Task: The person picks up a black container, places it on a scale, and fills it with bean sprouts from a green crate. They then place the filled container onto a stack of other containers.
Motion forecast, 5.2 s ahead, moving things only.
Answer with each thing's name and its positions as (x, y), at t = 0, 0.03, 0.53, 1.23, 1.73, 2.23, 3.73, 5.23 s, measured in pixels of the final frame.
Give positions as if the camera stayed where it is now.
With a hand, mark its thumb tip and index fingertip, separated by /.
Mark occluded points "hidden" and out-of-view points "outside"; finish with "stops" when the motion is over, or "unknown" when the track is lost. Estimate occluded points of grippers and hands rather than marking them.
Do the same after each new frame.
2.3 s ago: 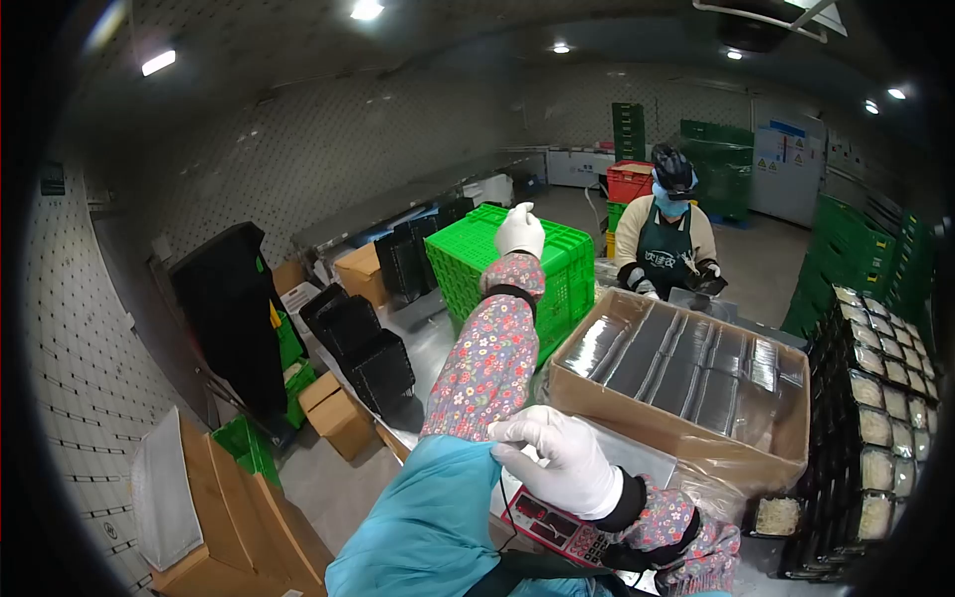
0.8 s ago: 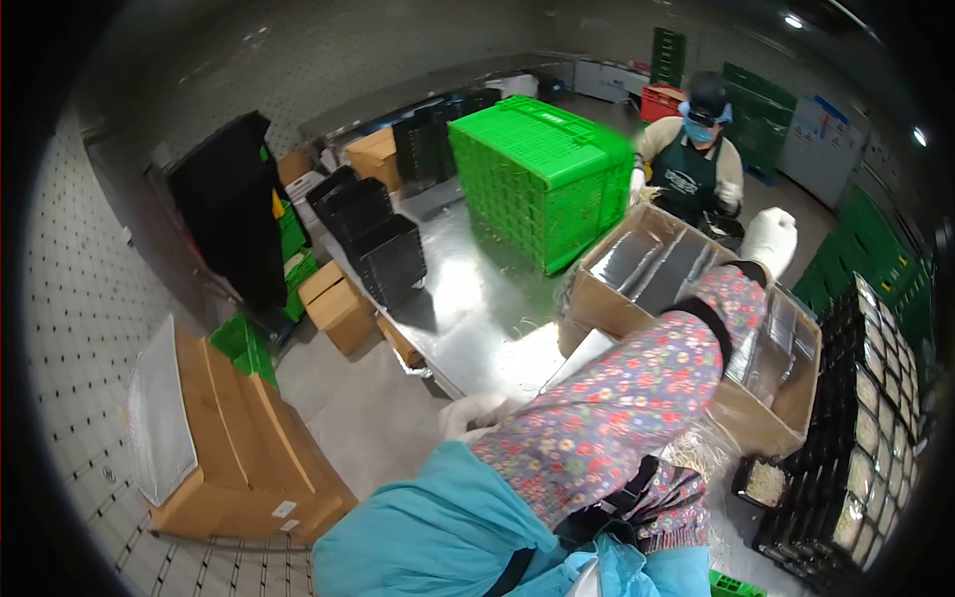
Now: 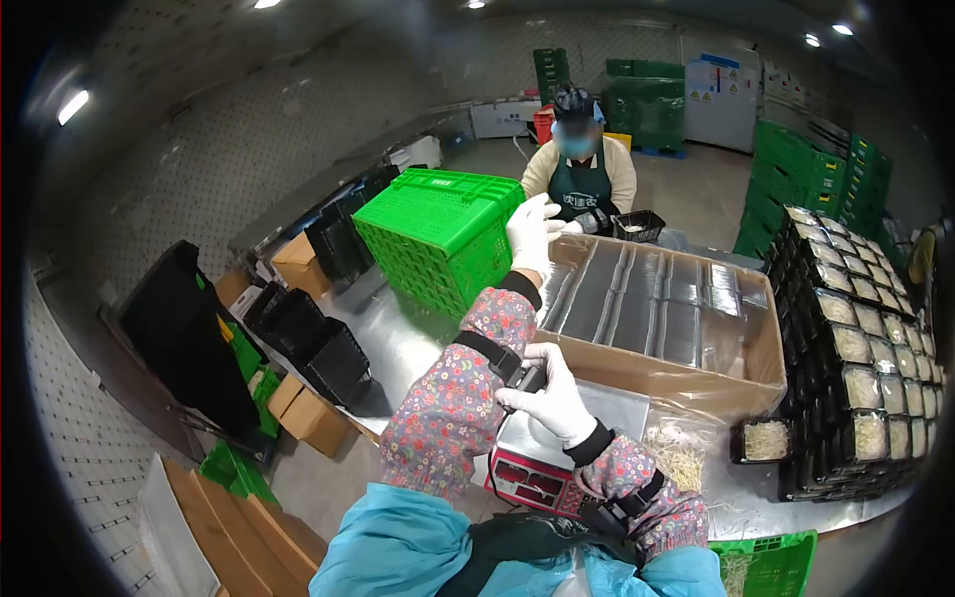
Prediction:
left hand: (541, 201)/(545, 195) (541, 203)/(545, 196) (600, 269)/(604, 262) (704, 533)/(706, 527) (683, 558)/(687, 553) (685, 569)/(694, 567) (627, 594)/(647, 584) (648, 593)/(684, 587)
right hand: (500, 397)/(523, 355) (500, 400)/(522, 359) (508, 417)/(506, 383) (531, 423)/(515, 416) (529, 441)/(511, 437) (530, 445)/(524, 444) (524, 451)/(508, 439) (491, 421)/(490, 433)

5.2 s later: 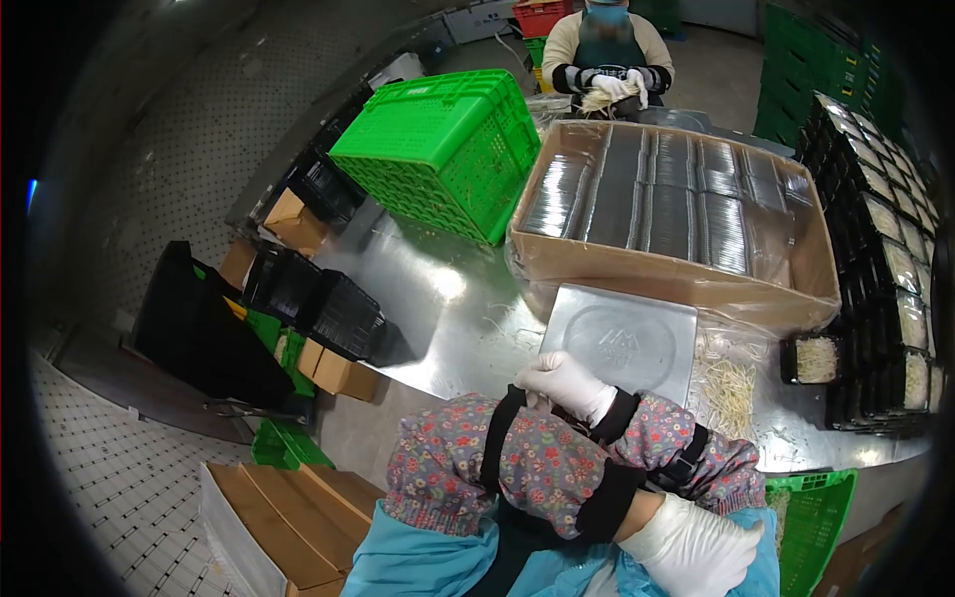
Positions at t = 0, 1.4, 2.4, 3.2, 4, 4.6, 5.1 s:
left hand: (702, 588)/(739, 581) outside (769, 398)/(782, 396) (521, 212)/(523, 204) (665, 456)/(677, 454) (667, 524)/(672, 522) (800, 542)/(807, 532)
right hand: (516, 376)/(517, 391) (525, 350)/(527, 363) (544, 390)/(520, 391) (526, 382)/(520, 360) (784, 379)/(790, 372) outside outside

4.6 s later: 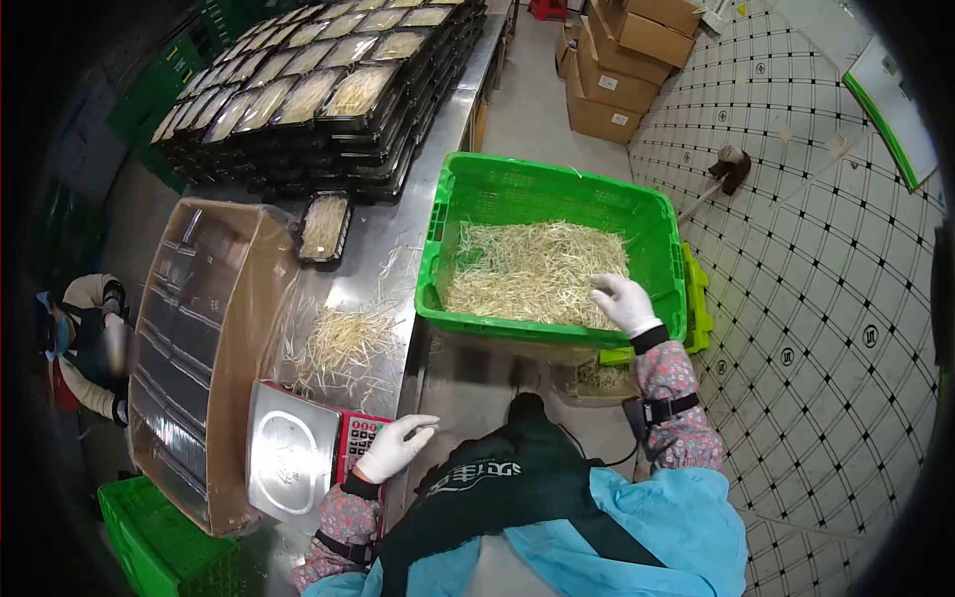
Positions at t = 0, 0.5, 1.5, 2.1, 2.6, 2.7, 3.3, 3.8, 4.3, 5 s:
handful of bean sprouts: hidden hidden (497, 297) (492, 299) (577, 220) (592, 222) (597, 249) (593, 258) (588, 252) (604, 262)
left hand: (433, 430)/(437, 419) (503, 224)/(496, 214) (475, 327)/(485, 287) (474, 316)/(485, 289) (563, 232)/(565, 213) (576, 238)/(582, 217) (587, 246)/(582, 240) (578, 267)/(575, 251) (584, 266)/(573, 235) (555, 287)/(562, 271)
right hand: (590, 292)/(590, 277) (579, 257)/(579, 240) (516, 321)/(505, 275) (510, 314)/(501, 282) (590, 231)/(584, 210) (602, 247)/(598, 219) (610, 245)/(608, 243) (611, 278)/(606, 258) (593, 255)/(600, 241) (616, 275)/(614, 257)

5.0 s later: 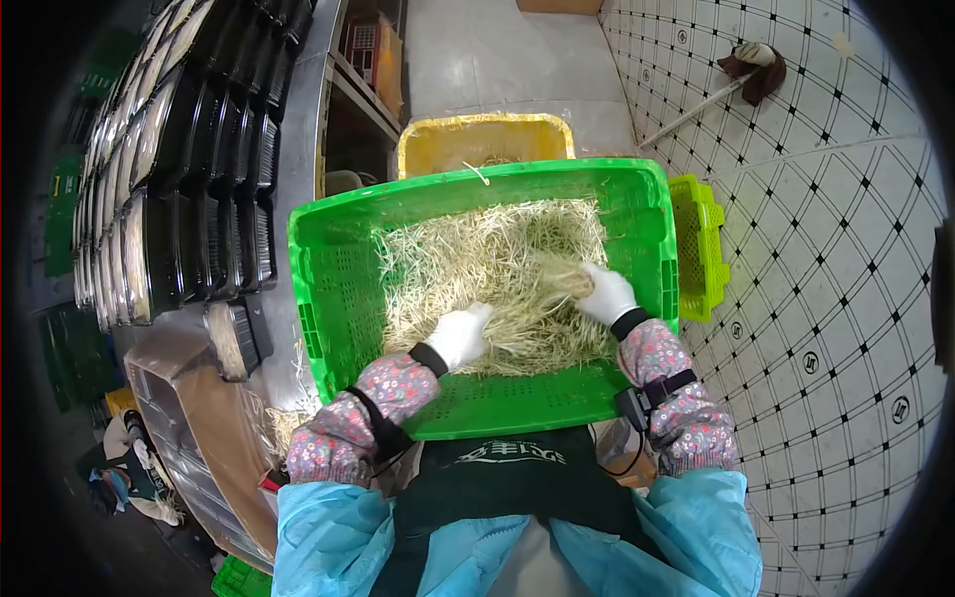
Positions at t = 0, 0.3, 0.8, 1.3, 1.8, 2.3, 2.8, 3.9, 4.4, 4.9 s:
handful of bean sprouts: (558, 284) (541, 276) (546, 276) (551, 233) (516, 269) (509, 296) (519, 293) hidden hidden hidden
left hand: (488, 342)/(496, 312) (512, 337)/(537, 298) (523, 307)/(537, 236) (510, 320)/(534, 284) (501, 295)/(487, 294) (461, 318)/(457, 302) (316, 487)/(312, 464) unknown
right hand: (576, 302)/(574, 268) (545, 290)/(547, 235) (564, 304)/(565, 245) (556, 252)/(565, 233) (515, 301)/(536, 250) (528, 315)/(526, 271) (520, 302)/(508, 276) unknown

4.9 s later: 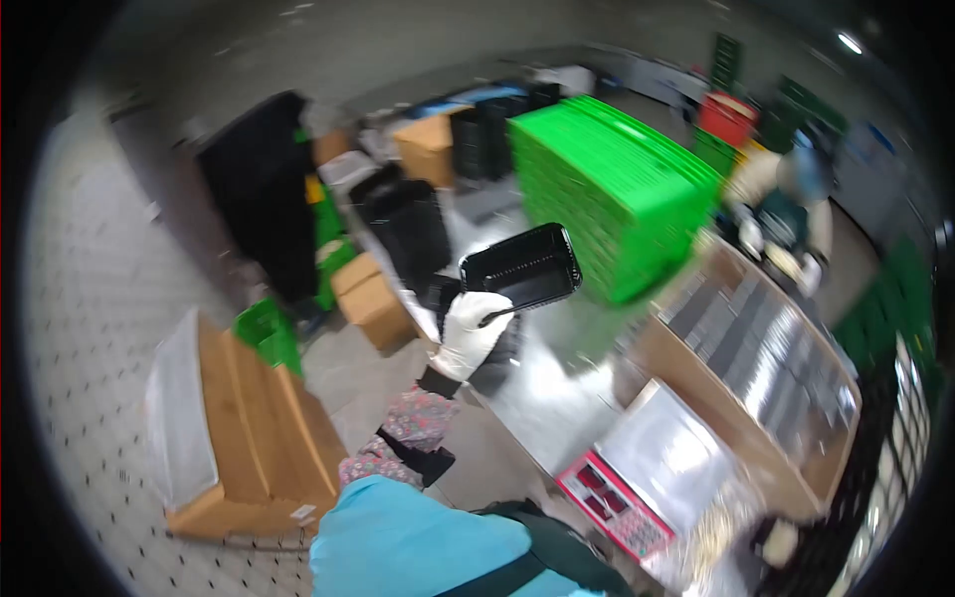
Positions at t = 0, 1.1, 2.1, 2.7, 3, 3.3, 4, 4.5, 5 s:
handful of bean sprouts: hidden (675, 457) (695, 474) (686, 465) (687, 469) (687, 466) stops

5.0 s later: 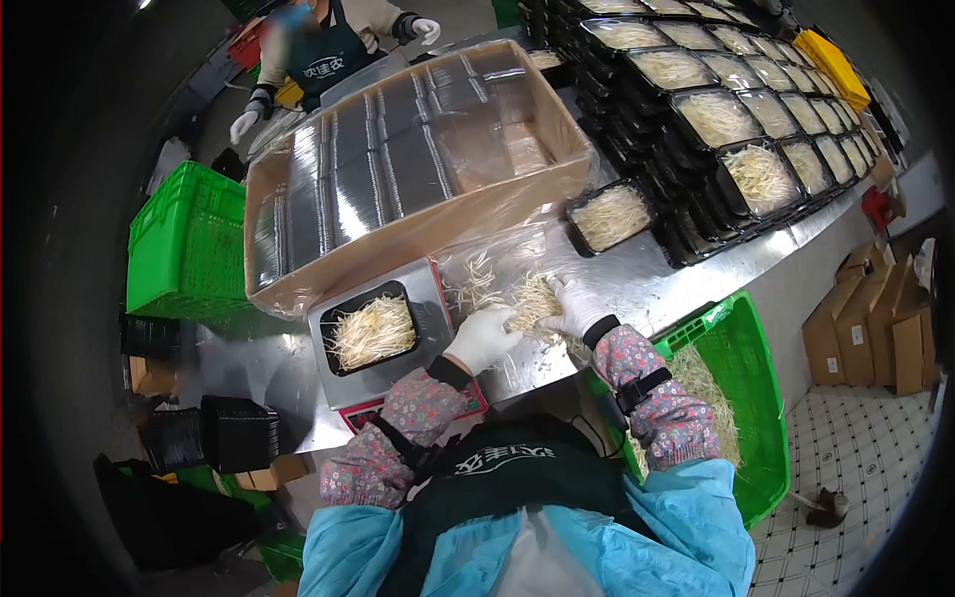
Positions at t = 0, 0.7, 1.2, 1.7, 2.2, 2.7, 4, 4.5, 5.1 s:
small bunch of bean sprouts: (533, 304) (527, 299) (345, 342) (374, 332) (374, 332) (374, 332) (352, 345) stops
left hand: (518, 337)/(515, 314) (352, 414)/(350, 394) (315, 360)/(299, 335) (325, 361)/(310, 334) (332, 337)/(320, 313) (336, 345)/(319, 316) (310, 356)/(300, 331) (375, 349)/(361, 316) (335, 366)/(311, 332)
right hand: (545, 319)/(551, 281) (523, 308)/(530, 291) (357, 351)/(341, 316) (382, 337)/(351, 298) (359, 343)/(338, 308) (396, 334)/(378, 287) (376, 333)/(370, 307) (357, 336)/(365, 304) (468, 126)/(494, 106)

